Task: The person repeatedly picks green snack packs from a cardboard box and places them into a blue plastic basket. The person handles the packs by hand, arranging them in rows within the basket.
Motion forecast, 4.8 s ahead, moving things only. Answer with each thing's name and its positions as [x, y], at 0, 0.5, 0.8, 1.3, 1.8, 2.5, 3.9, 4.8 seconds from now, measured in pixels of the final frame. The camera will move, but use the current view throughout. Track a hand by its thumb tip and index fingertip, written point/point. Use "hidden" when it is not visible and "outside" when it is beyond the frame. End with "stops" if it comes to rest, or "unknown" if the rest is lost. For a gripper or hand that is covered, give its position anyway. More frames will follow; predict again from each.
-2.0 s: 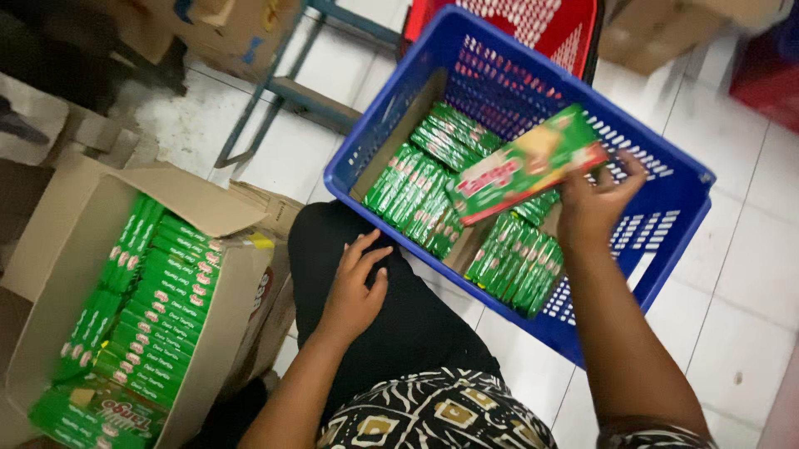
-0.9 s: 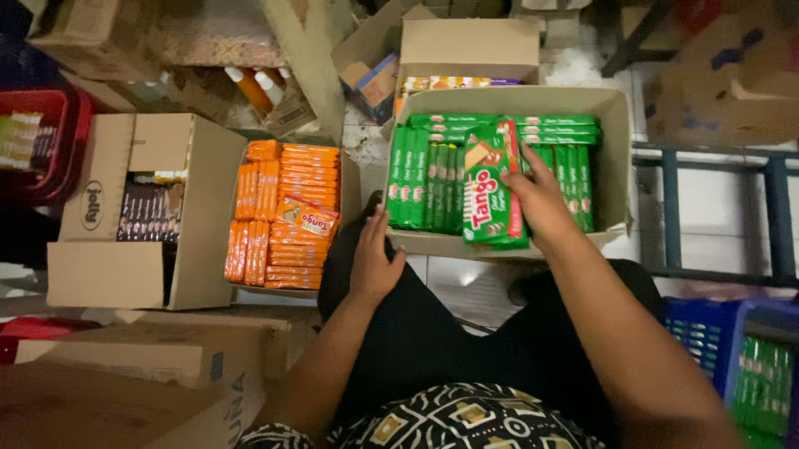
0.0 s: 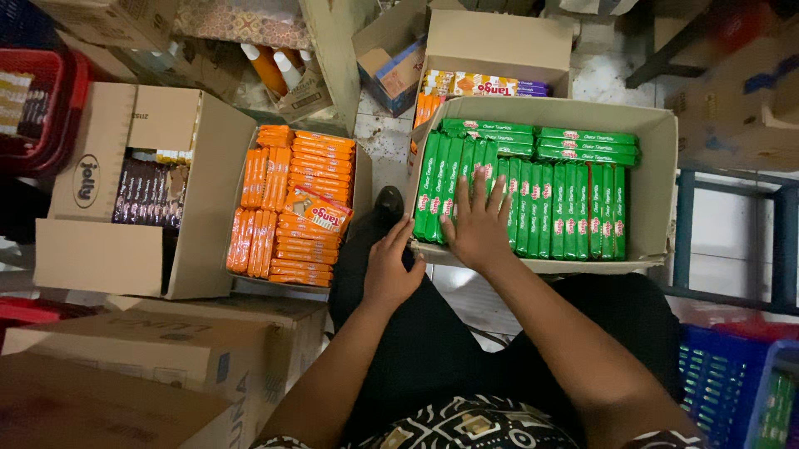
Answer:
bunch of green Tango wafer packs: [469, 185] [324, 262] stops
bunch of green Tango wafer packs: [663, 248] [663, 248] [663, 248] [663, 248] [663, 248] [664, 252] [563, 230] [556, 201]
left hand: [420, 267]/[415, 226] [362, 335]/[348, 313] [320, 388]/[318, 374] [522, 307]/[538, 304] [665, 277]/[684, 270] [679, 266]/[695, 265] [396, 323]/[377, 301] [492, 284]/[492, 252]
right hand: [442, 222]/[463, 185] [399, 289]/[379, 266] [440, 301]/[430, 299] [594, 290]/[578, 288] [670, 270]/[669, 251] [655, 250]/[682, 251] [597, 258]/[582, 214] [528, 260]/[547, 216]

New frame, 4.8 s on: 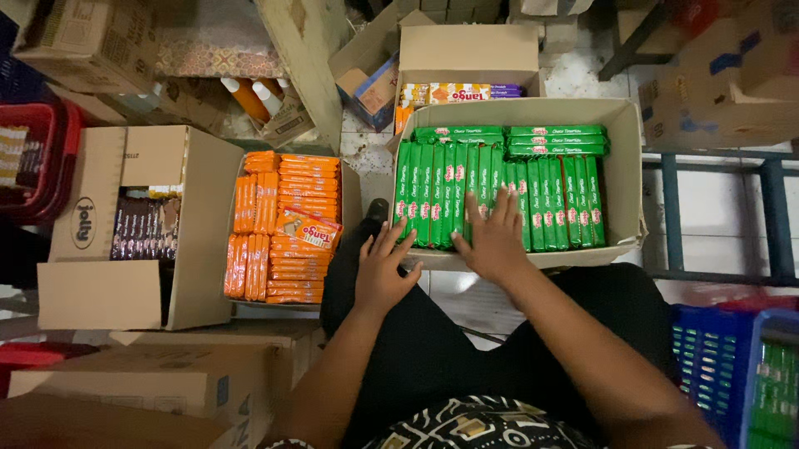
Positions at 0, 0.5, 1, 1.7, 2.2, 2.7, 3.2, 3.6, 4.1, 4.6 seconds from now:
bunch of green Tango wafer packs: [484, 193] [377, 198] [278, 245] stops
bunch of green Tango wafer packs: [566, 222] [566, 222] [566, 222] [566, 222] [579, 227] [593, 229] [642, 200] [480, 222] [294, 205] [289, 228]
left hand: [420, 270]/[418, 238] [337, 298]/[321, 276] [280, 353]/[280, 349] [556, 251]/[580, 218] [565, 243]/[578, 213] [569, 237]/[581, 204] [538, 244]/[552, 223] [327, 274]/[328, 259] [279, 300]/[261, 278] [273, 298]/[253, 275]
right hand: [453, 244]/[470, 201] [371, 255]/[353, 226] [436, 277]/[428, 256] [585, 211]/[584, 205] [575, 244]/[581, 219] [579, 228]/[609, 227] [686, 228]/[669, 194] [505, 239]/[486, 205] [283, 239]/[280, 193] [282, 282]/[277, 244]

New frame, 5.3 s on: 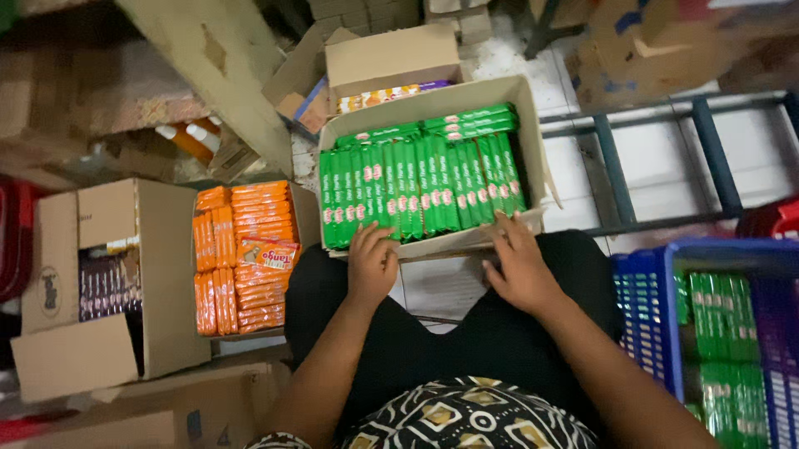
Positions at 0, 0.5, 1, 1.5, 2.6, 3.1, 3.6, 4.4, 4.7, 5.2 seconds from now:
bunch of green Tango wafer packs: [630, 406] [630, 406] [630, 406] [630, 409] [661, 283] [663, 255] [625, 254] [669, 241] [423, 170] [423, 170]
left hand: [390, 254]/[399, 254] [577, 329]/[595, 334] [700, 428]/[734, 426] [694, 425]/[718, 425] [508, 303]/[524, 295] [514, 311]/[548, 276] [527, 323]/[565, 293] [552, 267]/[605, 243] [538, 277]/[565, 250] [591, 352]/[623, 341]
right hand: [486, 269]/[485, 235] [651, 383]/[631, 357] [659, 424]/[677, 442] [655, 412]/[696, 442] [731, 346]/[690, 323] [674, 287]/[729, 260] [622, 276]/[645, 254] [627, 278]/[670, 258] [618, 354]/[634, 328] [653, 384]/[645, 372]

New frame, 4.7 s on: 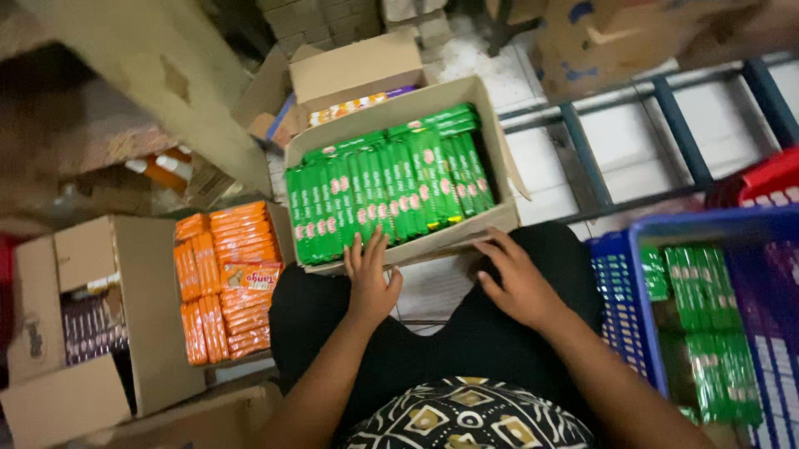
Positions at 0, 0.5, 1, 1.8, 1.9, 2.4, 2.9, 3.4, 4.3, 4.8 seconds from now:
bunch of green Tango wafer packs: [620, 309] [620, 309] [588, 312] [584, 299] [588, 289] [493, 228] [290, 219] [277, 243] [284, 253] [284, 253]
left hand: [396, 278]/[390, 243] [459, 300]/[471, 269] [533, 303]/[548, 279] [527, 304]/[545, 286] [521, 302]/[538, 292] [384, 314]/[388, 297] [299, 355]/[268, 318] [298, 349]/[259, 323] [286, 354]/[275, 332] [436, 288]/[447, 273]
right hand: [484, 278]/[475, 249] [516, 276]/[504, 274] [596, 278]/[629, 290] [589, 281]/[631, 289] [613, 273]/[619, 269] [509, 225]/[496, 222] [249, 274]/[235, 212] [255, 294]/[246, 263] [348, 324]/[325, 299] [499, 286]/[489, 283]

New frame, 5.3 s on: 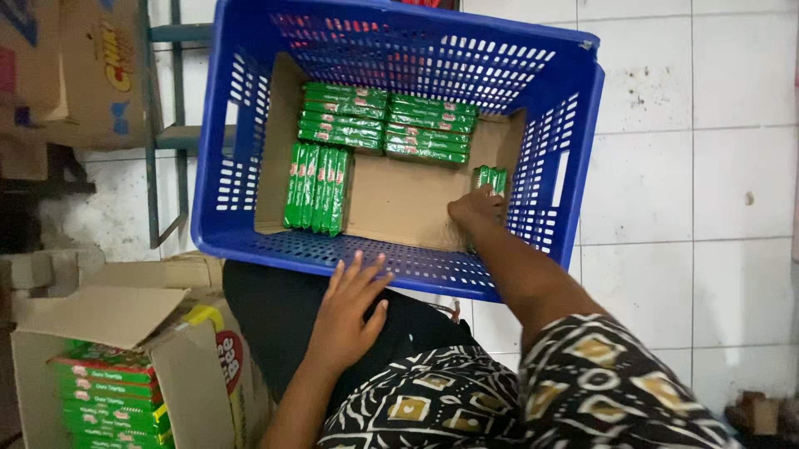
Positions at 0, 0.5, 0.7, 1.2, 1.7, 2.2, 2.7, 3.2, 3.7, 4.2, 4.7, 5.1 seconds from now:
bunch of green Tango wafer packs: [488, 195] [469, 204] [456, 208] [355, 171] [125, 351] outside outside outside outside stops
bunch of green Tango wafer packs: [328, 190] [328, 190] [328, 190] [328, 190] [328, 190] [328, 190] [328, 190] [328, 190] [328, 190] [328, 190] [328, 190] [315, 179]
left hand: [385, 309]/[395, 281] [385, 304]/[394, 279] [384, 312]/[393, 286] [184, 447]/[176, 431] outside outside outside outside outside outside [203, 353]/[180, 331] [260, 287]/[238, 244]
right hand: [488, 198]/[493, 195] [446, 225]/[488, 188] [434, 221]/[482, 192] [365, 187]/[340, 183] [73, 443]/[58, 403] outside outside outside outside outside [285, 200]/[281, 195] [317, 204]/[302, 182]

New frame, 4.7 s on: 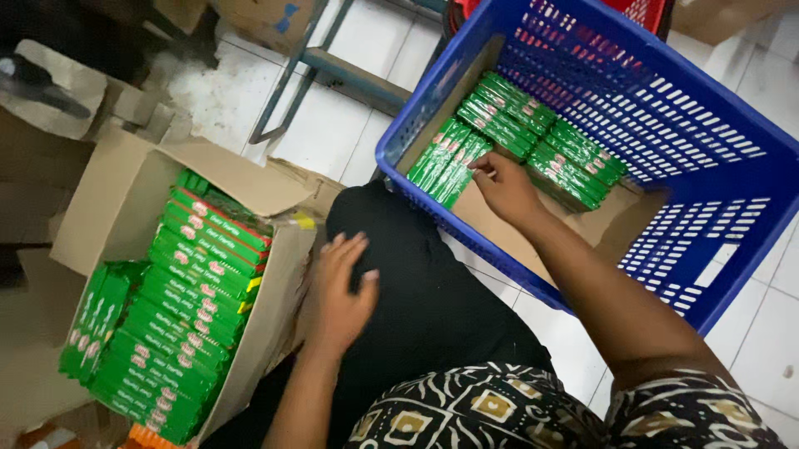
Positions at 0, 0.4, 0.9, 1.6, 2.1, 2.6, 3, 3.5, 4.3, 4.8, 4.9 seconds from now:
bunch of green Tango wafer packs: [458, 170] [460, 171] [495, 170] [511, 167] [395, 234] [106, 283] [111, 255] [112, 262] [108, 296] stops
left hand: [373, 275]/[367, 246] [450, 243]/[447, 196] [454, 228]/[458, 186] [423, 244]/[429, 218] [244, 381]/[240, 359] [198, 414]/[163, 406] [182, 420]/[143, 412] [176, 421]/[140, 412] [170, 444]/[141, 434] [234, 428]/[242, 418] [264, 404]/[274, 395]
right hand: [476, 179]/[471, 173] [464, 195]/[457, 169] [483, 169]/[512, 171] [517, 181]/[511, 166] [401, 235]/[390, 218] [137, 310]/[50, 320] [135, 269]/[71, 270] [130, 307]/[90, 284] [188, 386]/[170, 355] [326, 370]/[313, 340] [346, 371]/[330, 347]

